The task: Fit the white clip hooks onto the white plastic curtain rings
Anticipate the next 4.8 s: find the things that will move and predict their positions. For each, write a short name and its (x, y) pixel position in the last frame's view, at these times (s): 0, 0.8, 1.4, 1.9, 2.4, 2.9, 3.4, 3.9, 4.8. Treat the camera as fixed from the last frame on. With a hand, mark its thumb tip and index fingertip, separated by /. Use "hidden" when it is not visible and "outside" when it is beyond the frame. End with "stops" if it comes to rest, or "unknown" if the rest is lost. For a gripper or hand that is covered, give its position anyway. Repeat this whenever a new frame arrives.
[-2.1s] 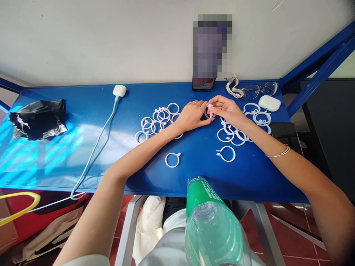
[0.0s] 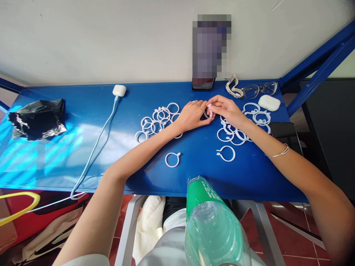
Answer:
left hand: (213, 117)/(206, 110) (212, 117)/(206, 111) (214, 116)/(206, 110) (216, 116)/(206, 110) (215, 116)/(206, 110) (216, 114)/(207, 109) (216, 113)/(208, 109) (216, 115)/(207, 111) (213, 106)/(209, 109)
right hand: (209, 107)/(209, 107) (208, 108)/(209, 107) (209, 104)/(210, 105) (211, 101)/(210, 103) (210, 102)/(210, 104) (211, 101)/(212, 103) (212, 100)/(212, 103) (210, 102)/(211, 104) (211, 99)/(214, 102)

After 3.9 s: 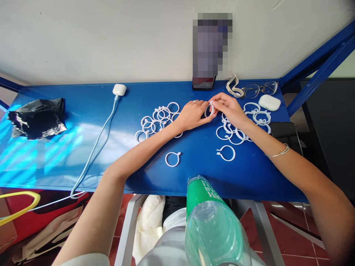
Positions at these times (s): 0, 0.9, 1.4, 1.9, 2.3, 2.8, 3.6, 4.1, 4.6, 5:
left hand: (216, 114)/(207, 110) (213, 106)/(209, 108) (213, 106)/(209, 108) (214, 106)/(209, 110) (215, 107)/(209, 110) (214, 105)/(209, 108) (213, 104)/(207, 109) (213, 104)/(207, 110) (214, 107)/(208, 111) (213, 107)/(209, 107)

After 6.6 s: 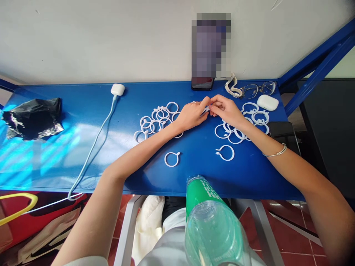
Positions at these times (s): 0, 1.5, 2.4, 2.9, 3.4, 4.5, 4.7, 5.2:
white plastic curtain ring: (206, 109) (204, 109) (206, 107) (206, 105) stops
left hand: (206, 112)/(209, 104) (216, 116)/(212, 106) (212, 112)/(213, 102) (215, 111)/(214, 98) (216, 108)/(210, 98) (217, 108)/(211, 101) stops
right hand: (206, 106)/(209, 106) (209, 105)/(212, 102) (209, 105)/(213, 99) (212, 103)/(209, 100) (212, 101)/(212, 100) stops

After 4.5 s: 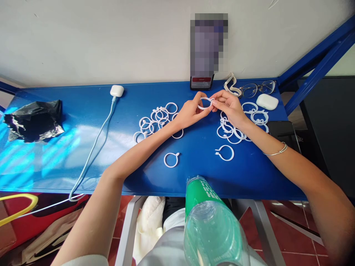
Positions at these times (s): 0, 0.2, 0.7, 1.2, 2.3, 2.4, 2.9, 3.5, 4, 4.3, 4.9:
white plastic curtain ring: (205, 103) (205, 103) (205, 104) (205, 105) (204, 105) (204, 106) (195, 105) (194, 107) (190, 107) (188, 107) (183, 107)
left hand: (215, 108)/(210, 101) (215, 108)/(210, 101) (215, 108)/(211, 102) (215, 110)/(211, 102) (214, 110)/(210, 104) (213, 110)/(210, 105) (200, 105)/(198, 101) (199, 105)/(201, 102) (195, 107)/(202, 107) (194, 106)/(201, 108) (198, 108)/(203, 110)
right hand: (211, 101)/(211, 100) (211, 101)/(211, 101) (210, 102)/(212, 100) (210, 103)/(213, 103) (209, 103)/(210, 104) (208, 103)/(210, 104) (219, 107)/(213, 99) (220, 109)/(212, 101) (218, 110)/(208, 106) stops

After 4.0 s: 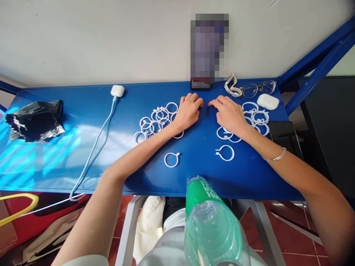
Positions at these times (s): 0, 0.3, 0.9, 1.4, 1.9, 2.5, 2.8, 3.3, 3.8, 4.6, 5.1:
white plastic curtain ring: (191, 107) (188, 107) (183, 107) stops
white plastic curtain ring: hidden hidden hidden hidden (210, 113) (204, 118) (204, 117) (206, 115) (206, 113) (208, 110) (209, 108)
left hand: (195, 107)/(202, 107) (195, 106)/(202, 108) (198, 108)/(203, 110) (201, 109)/(204, 110) (209, 113)/(208, 112) (205, 109)/(205, 113) (205, 109)/(205, 112) (207, 109)/(205, 111) (207, 112)/(206, 110) (209, 105)/(204, 111) (212, 106)/(205, 111)
right hand: (218, 110)/(209, 106) (217, 111)/(209, 106) (217, 110)/(208, 108) (216, 104)/(204, 104) (214, 104)/(202, 111) (207, 111)/(202, 112) (204, 113)/(201, 112) (206, 110)/(203, 110) (206, 110)/(202, 107) (209, 104)/(207, 101) (211, 102)/(209, 98)

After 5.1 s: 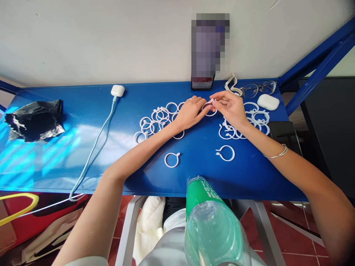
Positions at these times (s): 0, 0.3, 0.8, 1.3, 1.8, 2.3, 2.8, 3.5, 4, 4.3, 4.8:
left hand: (213, 106)/(206, 111) (213, 116)/(209, 106) (211, 113)/(209, 103) (210, 114)/(209, 102) (207, 113)/(209, 105) (207, 113)/(209, 105) (206, 113)/(209, 105) (207, 114)/(206, 110) (209, 112)/(208, 105) stops
right hand: (211, 102)/(209, 98) (212, 102)/(210, 99) (210, 104)/(209, 99) (209, 104)/(209, 100) (206, 112)/(203, 110) (205, 112)/(202, 109) (205, 112)/(202, 109) (206, 112)/(203, 110) (208, 105)/(206, 103) stops

